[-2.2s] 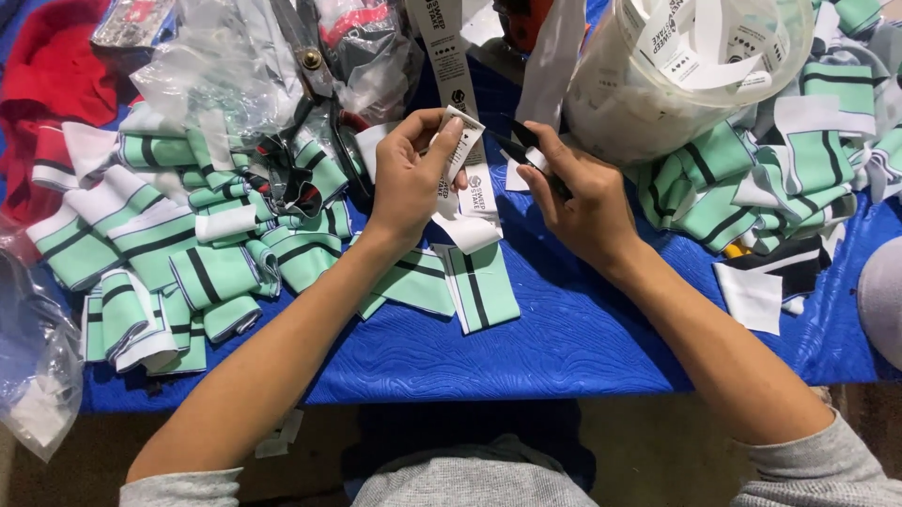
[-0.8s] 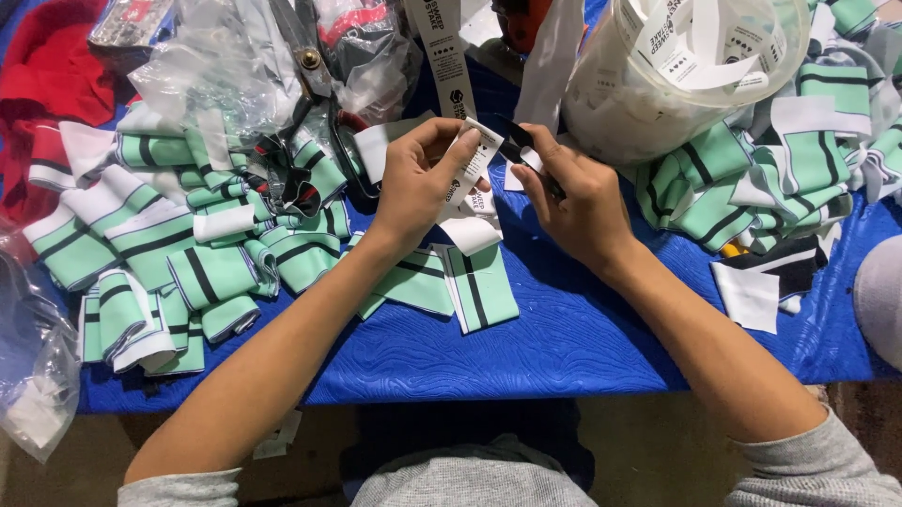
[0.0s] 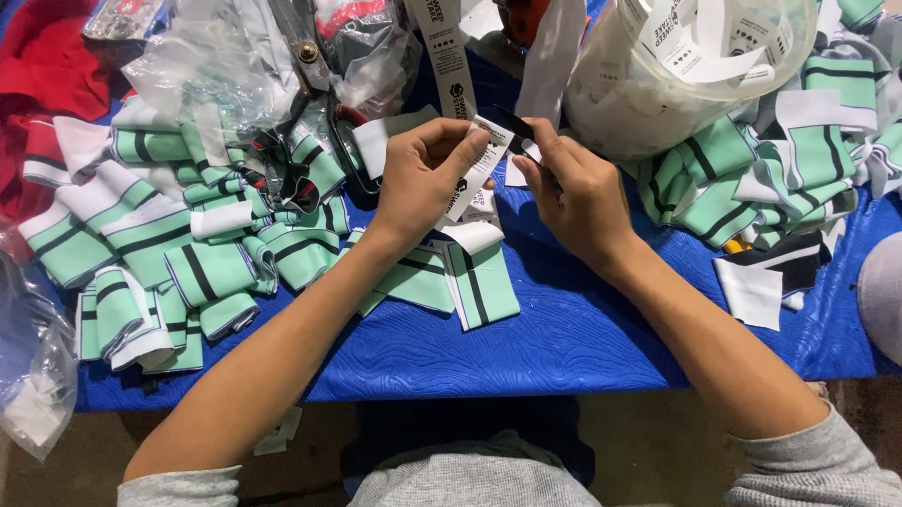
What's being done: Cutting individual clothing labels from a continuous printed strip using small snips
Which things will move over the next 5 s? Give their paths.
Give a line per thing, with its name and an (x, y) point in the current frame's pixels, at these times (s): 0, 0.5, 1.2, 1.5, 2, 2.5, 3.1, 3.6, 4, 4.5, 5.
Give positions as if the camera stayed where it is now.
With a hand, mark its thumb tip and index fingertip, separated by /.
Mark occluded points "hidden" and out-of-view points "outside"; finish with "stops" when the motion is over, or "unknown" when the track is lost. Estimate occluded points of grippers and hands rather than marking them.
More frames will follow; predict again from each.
black and red thread snips: (527, 145) (526, 146) (529, 147) (529, 148) (530, 148) (524, 136) (538, 149) stops
left hand: (498, 136)/(500, 131) (500, 137)/(500, 130) (496, 137)/(498, 131) (495, 138)/(497, 131) (494, 138)/(497, 131) (472, 118)/(478, 112) (475, 119)/(478, 111) (490, 130)/(490, 120) (474, 119)/(478, 113) stops
right hand: (524, 158)/(527, 117) (523, 160)/(523, 124) (525, 160)/(527, 122) (525, 161)/(527, 123) (520, 159)/(526, 120) (540, 156)/(527, 131) (555, 139)/(531, 140) (554, 141)/(532, 134) (556, 138)/(537, 118) stops

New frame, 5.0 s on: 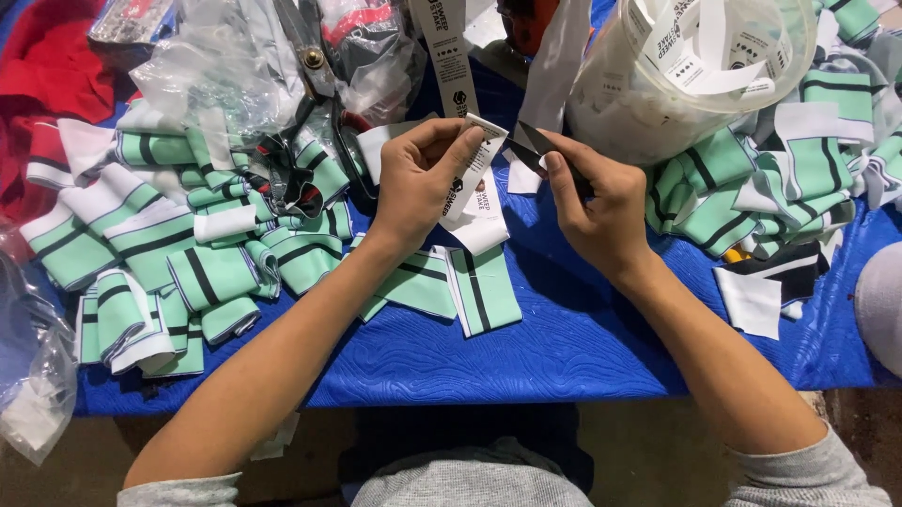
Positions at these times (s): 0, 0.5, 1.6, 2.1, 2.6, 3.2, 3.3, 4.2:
long white printed label strip: (479, 155) (479, 152) (490, 169) stops
left hand: (482, 133)/(484, 122) (480, 131)/(482, 121) (504, 149)/(507, 137) (503, 148)/(506, 137) (497, 141)/(500, 130) (502, 145)/(504, 133) stops
right hand: (554, 151)/(538, 133) (560, 148)/(543, 130) (527, 169)/(534, 130) stops

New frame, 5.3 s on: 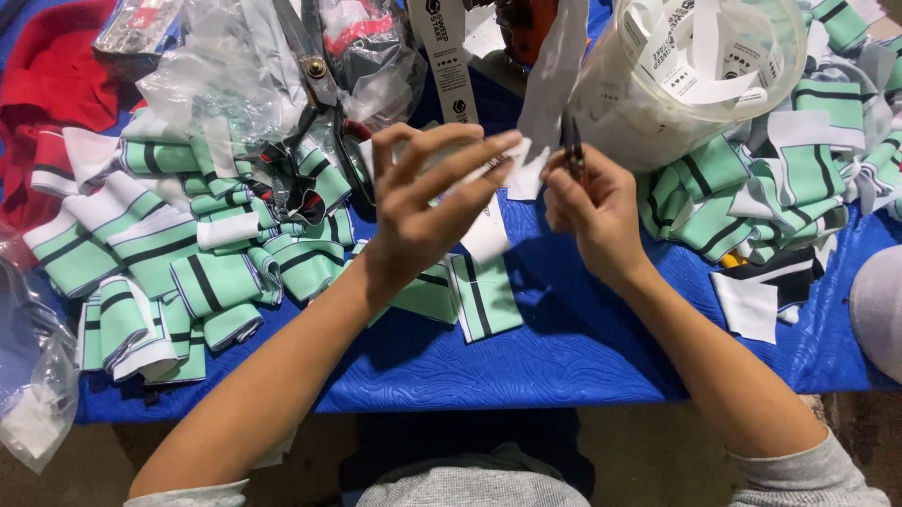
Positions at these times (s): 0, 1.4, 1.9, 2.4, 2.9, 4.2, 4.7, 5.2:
black and red thread snips: (572, 149) (562, 189) (569, 189) (616, 228) (614, 355) (619, 367) (612, 366) (604, 352)
long white printed label strip: (482, 176) (502, 200) (500, 200) (475, 168) (494, 195) stops
left hand: (504, 168)/(515, 174) (523, 177)/(528, 169) (515, 175)/(524, 166) (555, 232)/(549, 217) (526, 360)/(532, 355) (523, 380)/(521, 375) (522, 376)/(522, 363) (501, 345)/(512, 349)
right hand: (555, 172)/(543, 178) (530, 181)/(526, 193) (529, 187)/(529, 190) (561, 235)/(559, 238) (561, 357)/(559, 357) (559, 371)/(558, 369) (554, 366)/(558, 367) (547, 353)/(546, 353)

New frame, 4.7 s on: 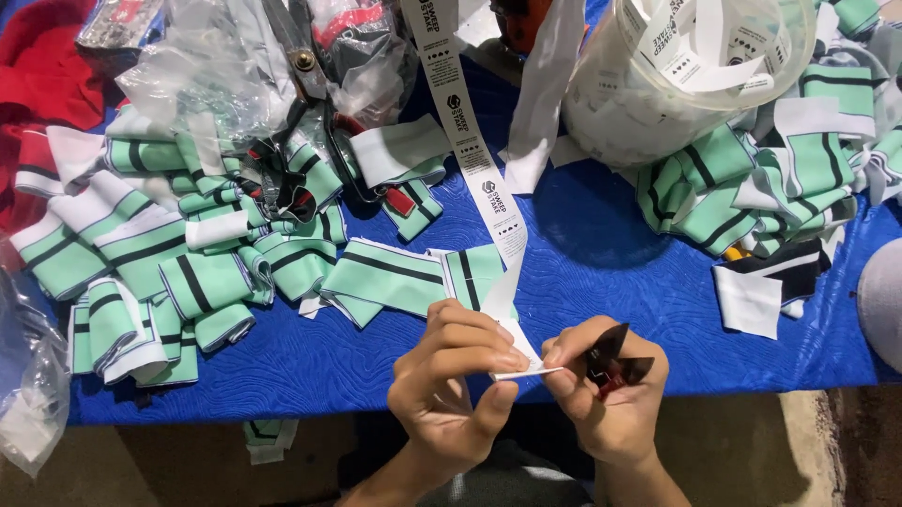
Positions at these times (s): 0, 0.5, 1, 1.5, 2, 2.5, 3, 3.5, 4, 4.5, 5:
black and red thread snips: (610, 368) (602, 354) (596, 327) (581, 350) (580, 348) (577, 346) (575, 342) (566, 338) (562, 331) stops
long white printed label strip: (490, 194) (490, 196) (493, 191) (476, 194) (474, 195) (473, 194) (475, 192) (474, 193) stops
left hand: (515, 382)/(515, 367) (493, 348)/(506, 352) (506, 327)/(514, 328) (471, 312)/(477, 315) (479, 316)/(485, 321) (475, 314)/(480, 323) (477, 311)/(482, 320) (494, 317)/(499, 326) (507, 324)/(513, 325) stops
right hand: (551, 368)/(555, 369) (543, 355)/(542, 354) (550, 335)/(536, 323) (554, 363)/(570, 304) (551, 357)/(566, 306) (549, 352)/(566, 306) (547, 352)/(564, 303) (541, 344)/(559, 298) (544, 344)/(558, 302) (546, 346)/(560, 301) (547, 348)/(555, 307)

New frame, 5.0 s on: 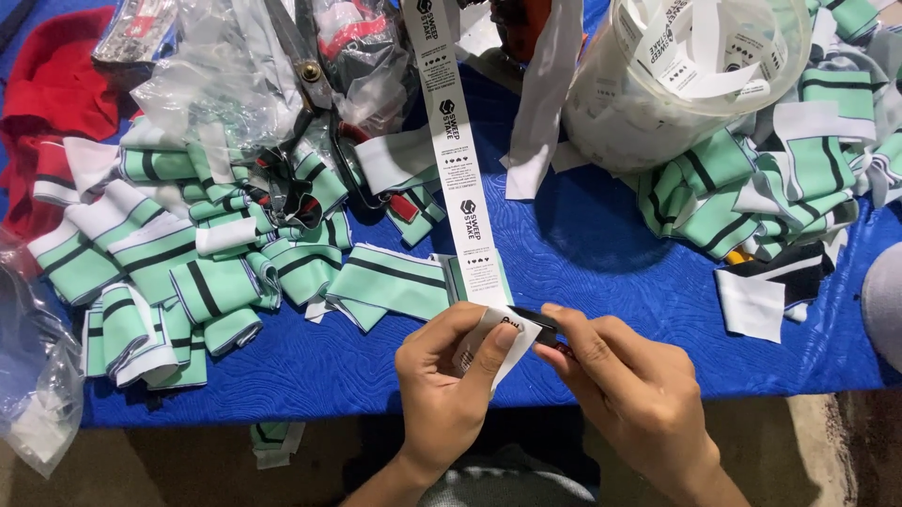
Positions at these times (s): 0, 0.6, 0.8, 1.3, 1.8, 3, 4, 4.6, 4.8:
black and red thread snips: (552, 332) (547, 332) (544, 331) (539, 329) (577, 271) (592, 249) stops
long white printed label strip: (465, 197) (461, 199) (460, 199) (464, 198) (461, 198) (454, 126) (456, 133) (461, 140) (471, 169)
single cut white clothing label: hidden hidden hidden hidden (509, 348) (546, 260) (730, 22) stops
left hand: (511, 330)/(515, 332) (517, 332)/(519, 336) (518, 334)/(519, 337) (530, 344)/(529, 344) (516, 325)/(522, 331) (496, 195)/(523, 172) (479, 185)/(473, 208) (476, 181)/(503, 205) (486, 206)/(503, 221)
right hand: (546, 350)/(552, 309) (542, 348)/(553, 308) (546, 348)/(552, 314) (558, 350)/(552, 314) (565, 287)/(580, 244) (605, 138)/(577, 133) (688, 50)/outside (555, 210)/(563, 160) (516, 217)/(532, 155)

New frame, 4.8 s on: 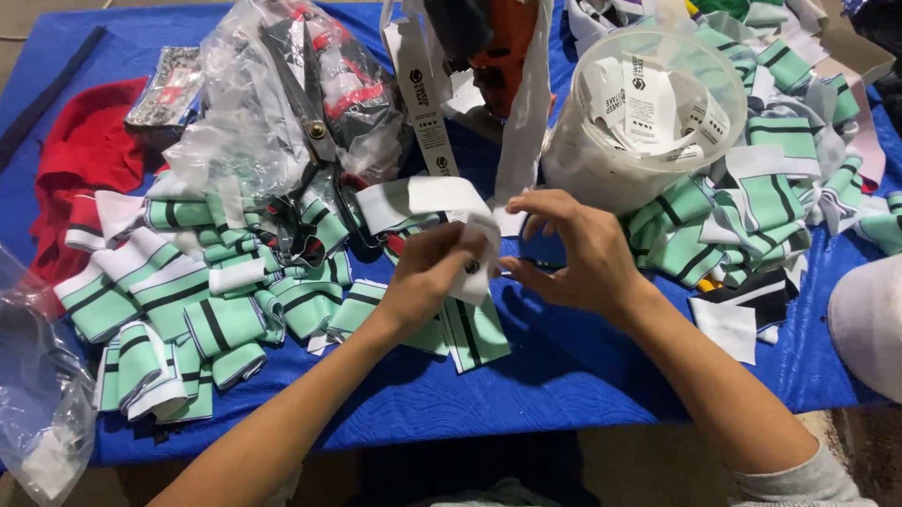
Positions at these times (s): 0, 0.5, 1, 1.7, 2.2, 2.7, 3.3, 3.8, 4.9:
long white printed label strip: (461, 211) (522, 247) (521, 294) (456, 208) (461, 200) (474, 215) (463, 194) (503, 226) (438, 233)
left hand: (475, 243)/(491, 256) (506, 293)/(498, 279) (533, 397)/(536, 378) (457, 237)/(473, 230) (470, 262)/(490, 265) (457, 250)/(471, 245) (461, 226)/(408, 172) (506, 285)/(503, 287) (399, 181)/(396, 154)
right hand: (502, 252)/(513, 199) (549, 191)/(552, 178) (534, 224)/(537, 215) (488, 279)/(468, 249) (505, 238)/(502, 241) (544, 207)/(559, 250) (490, 243)/(478, 233) (530, 217)/(515, 171) (483, 294)/(461, 305)

